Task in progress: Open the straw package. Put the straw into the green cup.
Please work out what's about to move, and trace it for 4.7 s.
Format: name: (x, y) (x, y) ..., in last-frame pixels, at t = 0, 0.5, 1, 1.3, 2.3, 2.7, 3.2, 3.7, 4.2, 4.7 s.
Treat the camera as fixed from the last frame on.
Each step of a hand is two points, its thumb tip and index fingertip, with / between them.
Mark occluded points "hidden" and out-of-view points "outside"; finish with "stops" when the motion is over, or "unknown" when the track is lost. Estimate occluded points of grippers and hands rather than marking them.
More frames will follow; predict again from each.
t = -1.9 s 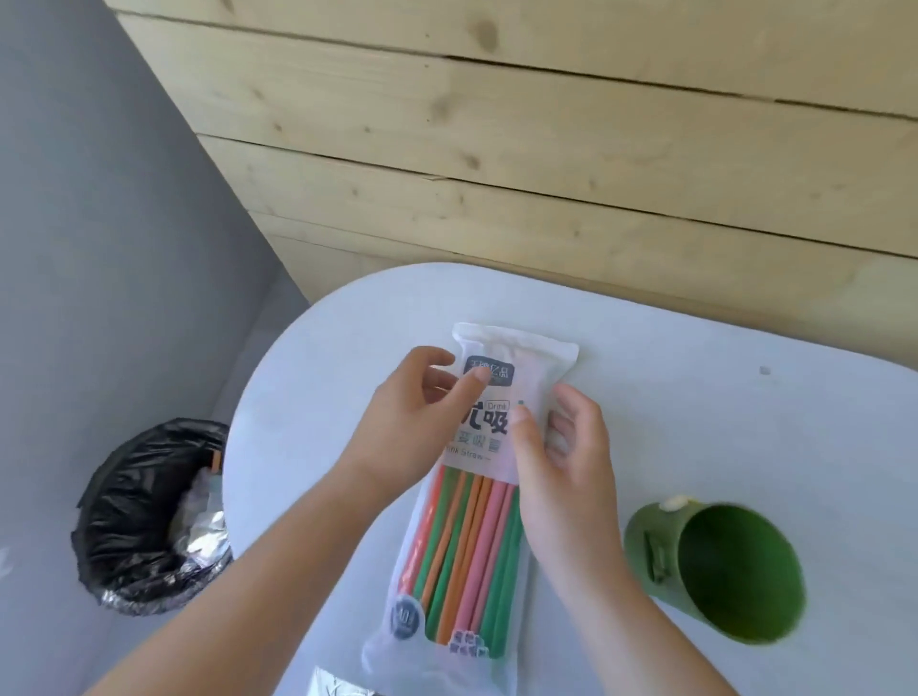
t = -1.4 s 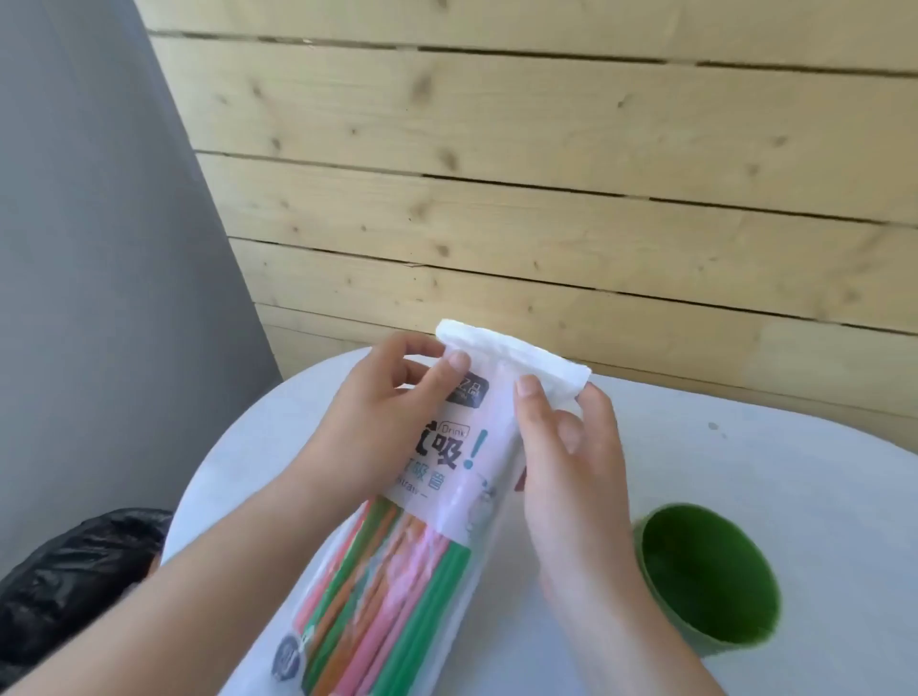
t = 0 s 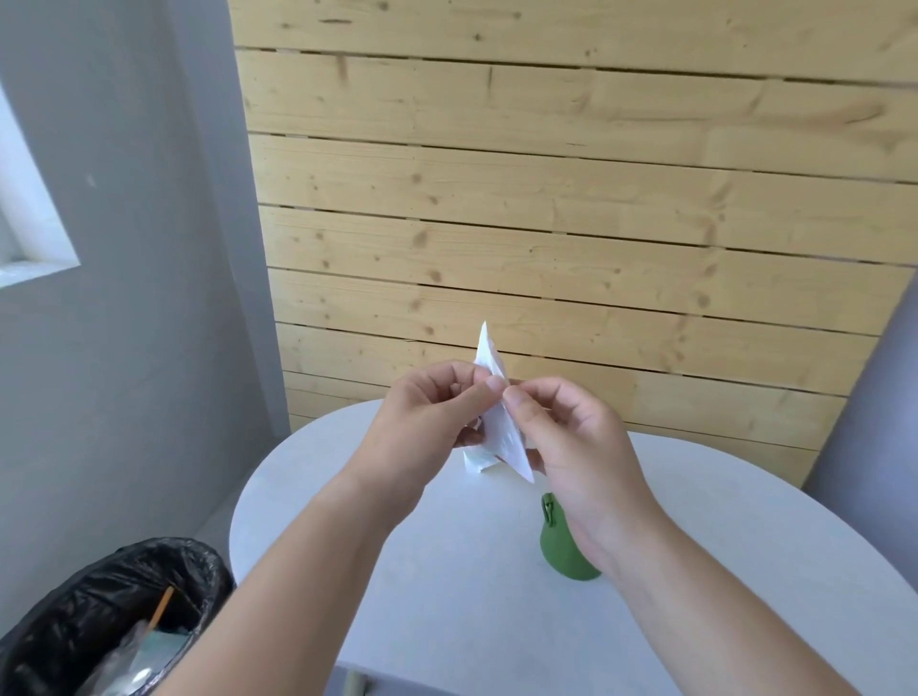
white plastic straw package: (496, 416) (503, 420) (515, 409) (516, 419) (426, 391) (423, 311) (487, 269) (379, 367) (372, 390) (377, 399)
left hand: (500, 384)/(498, 400) (508, 388)/(509, 410) (492, 387)/(502, 410) (504, 397)/(508, 418) (402, 348)/(463, 352) (496, 321)/(487, 319) (573, 342)/(524, 311) (439, 345)/(429, 350) (430, 354)/(426, 363) (431, 363)/(430, 374)
right hand: (504, 387)/(502, 404) (514, 390)/(504, 406) (552, 377)/(539, 390) (526, 378)/(523, 390) (535, 388)/(528, 397) (604, 395)/(540, 399) (586, 421)/(531, 416) (565, 417)/(542, 446) (571, 410)/(564, 430) (571, 421)/(568, 432)

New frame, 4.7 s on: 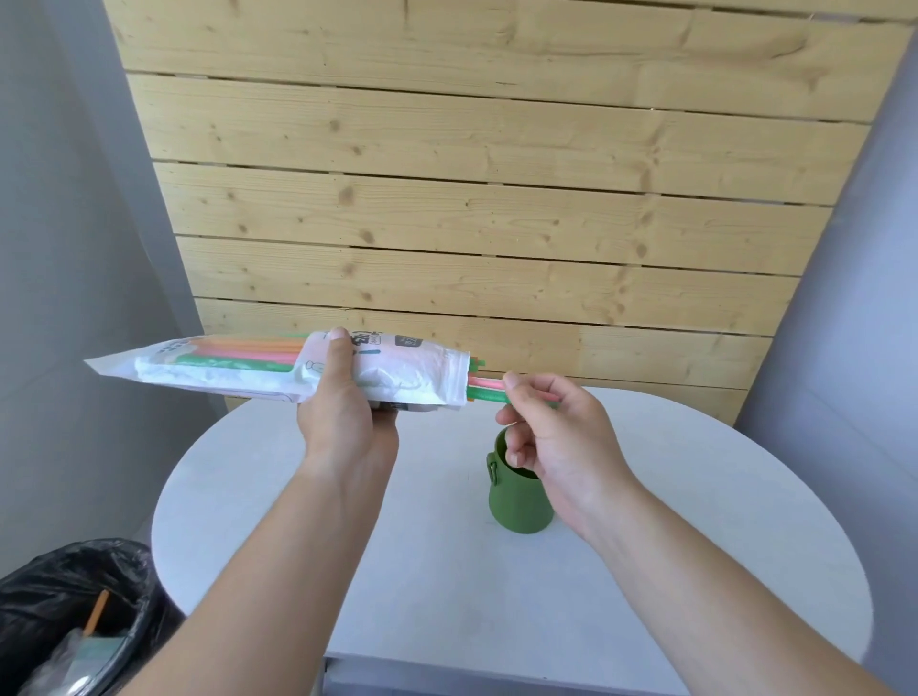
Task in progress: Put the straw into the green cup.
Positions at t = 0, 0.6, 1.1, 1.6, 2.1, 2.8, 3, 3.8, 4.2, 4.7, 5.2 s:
white plastic straw package: (291, 369) (260, 385) (307, 384) (323, 388) (326, 389) (337, 387) (320, 385) (320, 386) (293, 392) (278, 398) (280, 401)
small bunch of pink and green straws: (491, 390) (583, 382) (665, 406) (599, 402) (574, 420) (588, 406) stops
bunch of red-orange and green straws: hidden hidden hidden hidden hidden hidden (507, 392) (512, 392) (521, 378) (570, 374) (627, 393)
left hand: (356, 327)/(358, 339) (323, 340)/(323, 353) (367, 347)/(368, 357) (382, 356)/(385, 366) (377, 349)/(388, 354) (389, 350)/(399, 357) (376, 343)/(384, 351) (377, 350)/(385, 354) (349, 352)/(360, 358) (338, 357)/(344, 359) (340, 360)/(343, 364)
right hand: (506, 377)/(504, 389) (684, 361)/(685, 370) (741, 372)/(739, 382) (633, 346)/(642, 352) (605, 333)/(608, 366) (512, 391)/(505, 403) (535, 384)/(528, 394) (541, 370)/(535, 390) (589, 351)/(583, 370) (674, 343)/(666, 360) (739, 353)/(723, 370)

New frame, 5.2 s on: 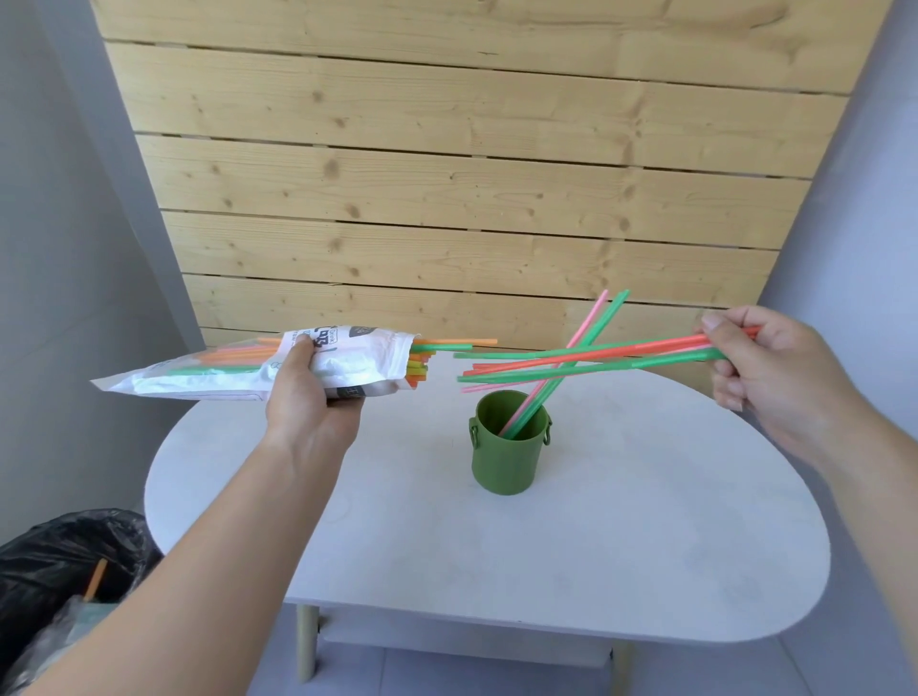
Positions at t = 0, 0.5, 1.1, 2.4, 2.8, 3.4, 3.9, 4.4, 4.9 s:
white plastic straw package: (265, 367) (278, 367) (284, 366) (293, 346) (287, 344) (291, 342) (287, 343) (278, 358) (284, 366)
bunch of red-orange and green straws: (602, 357) (637, 384) (561, 363) (573, 329) stops
bunch of orange, green and yellow straws: hidden hidden hidden (463, 352) (465, 350) (479, 360) (479, 364) (503, 347) (617, 359)
left hand: (324, 327)/(328, 333) (338, 332)/(340, 337) (337, 334)/(343, 339) (348, 310)/(356, 315) (344, 312)/(354, 314) (350, 312)/(359, 316) (345, 312)/(353, 317) (333, 324)/(340, 329) (337, 331)/(344, 339)
right hand: (706, 316)/(691, 333) (725, 323)/(721, 350) (582, 291)/(604, 287) (482, 344)/(480, 362) (483, 350)/(481, 355) (491, 335)/(491, 358) (495, 353)/(494, 363) (576, 344)/(575, 346) (705, 344)/(702, 349)

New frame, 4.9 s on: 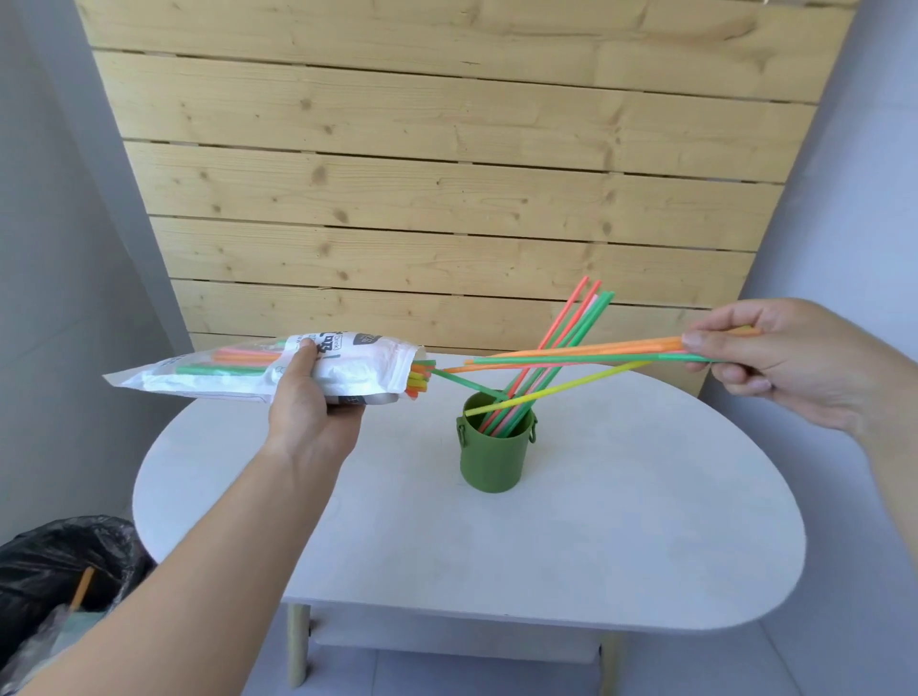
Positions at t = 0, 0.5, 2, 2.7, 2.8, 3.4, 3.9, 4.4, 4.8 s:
white plastic straw package: (273, 369) (243, 364) (251, 368) (257, 345) (257, 337) (291, 279) (272, 327) (271, 341) (274, 342)
bunch of orange, green and yellow straws: (595, 356) (604, 388) (521, 347) (515, 336) stops
bunch of green, pink and orange straws: hidden hidden hidden hidden hidden (458, 414) (459, 387) (462, 378) (464, 379)
left hand: (326, 334)/(333, 342) (297, 324)/(307, 330) (300, 328)/(312, 333) (295, 303)/(316, 303) (295, 295)/(322, 295) (371, 288)/(371, 282) (336, 304)/(342, 305) (339, 313)/(343, 314) (340, 313)/(343, 315)
right hand: (680, 341)/(677, 346) (680, 368)/(685, 373) (539, 290)/(558, 255) (510, 309)/(515, 372) (503, 321)/(480, 381) (465, 378)/(447, 404) (477, 354)/(476, 385) (477, 342)/(460, 368) (484, 337)/(482, 367)

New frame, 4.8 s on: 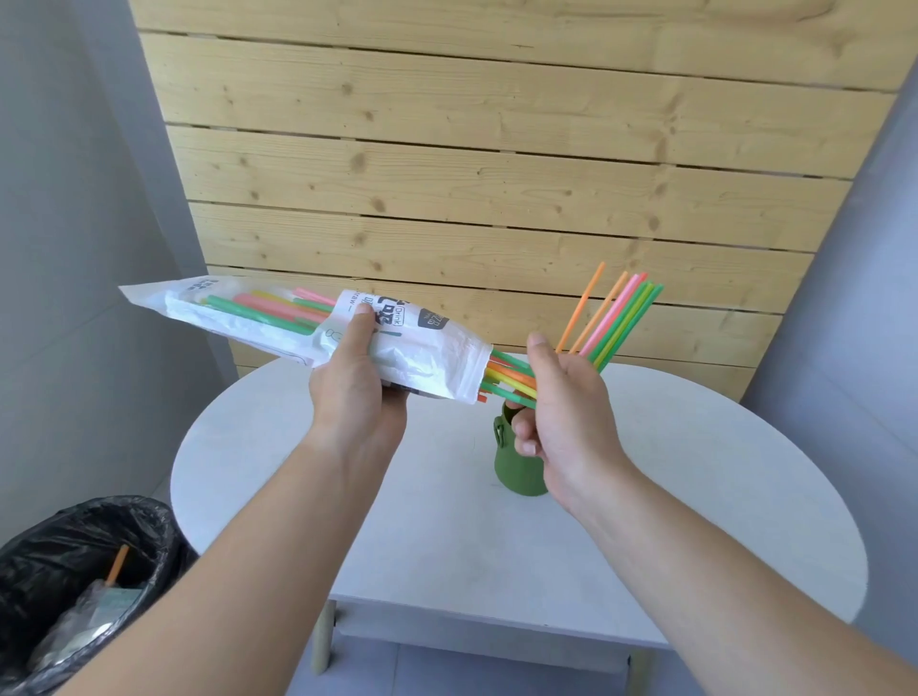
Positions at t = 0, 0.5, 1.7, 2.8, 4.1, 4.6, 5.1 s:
white plastic straw package: (316, 333) (316, 337) (282, 345) (307, 357) (308, 357) (309, 337) (322, 275)
bunch of green, pink and orange straws: (509, 379) (506, 377) (514, 334) (665, 373) (578, 350) (593, 336) (593, 336)
left hand: (383, 305)/(383, 308) (384, 309)/(378, 311) (345, 315)/(350, 316) (364, 326)/(374, 326) (359, 326)/(365, 327) (366, 306)/(369, 310) (408, 282)/(401, 272)
right hand: (533, 335)/(528, 367) (527, 331)/(523, 372) (580, 298)/(582, 338) (748, 304)/(758, 342) (587, 273)/(630, 221) (556, 307)/(549, 369) (513, 361)/(505, 393)

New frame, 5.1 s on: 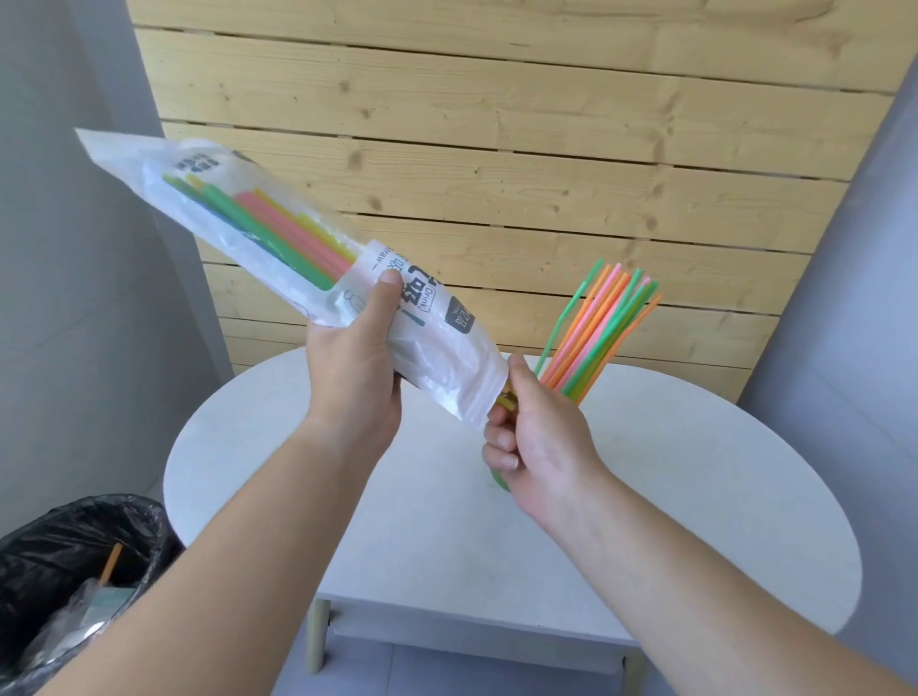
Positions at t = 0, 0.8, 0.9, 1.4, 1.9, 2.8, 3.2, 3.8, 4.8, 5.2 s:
white plastic straw package: (316, 273) (308, 342) (309, 344) (314, 349) (320, 348) (302, 350) (267, 349) (274, 352) (290, 357) (299, 357)
bunch of yellow, pink and green straws: (506, 399) (486, 378) (488, 376) (495, 371) (489, 375) (501, 360) (542, 340) (683, 358) (637, 366) (603, 363)
left hand: (402, 280)/(396, 271) (373, 318)/(371, 319) (371, 320)/(371, 320) (372, 320)/(377, 321) (376, 321)/(384, 321) (365, 323)/(371, 323) (330, 320)/(337, 322) (340, 326)/(345, 325) (351, 329)/(357, 330) (360, 333)/(364, 336)
right hand: (508, 361)/(499, 392) (503, 349)/(503, 379) (506, 347)/(506, 374) (524, 339)/(527, 373) (497, 357)/(500, 370) (541, 348)/(538, 360) (621, 327)/(624, 336) (747, 333)/(756, 336) (671, 332)/(694, 332) (619, 308)/(644, 306)

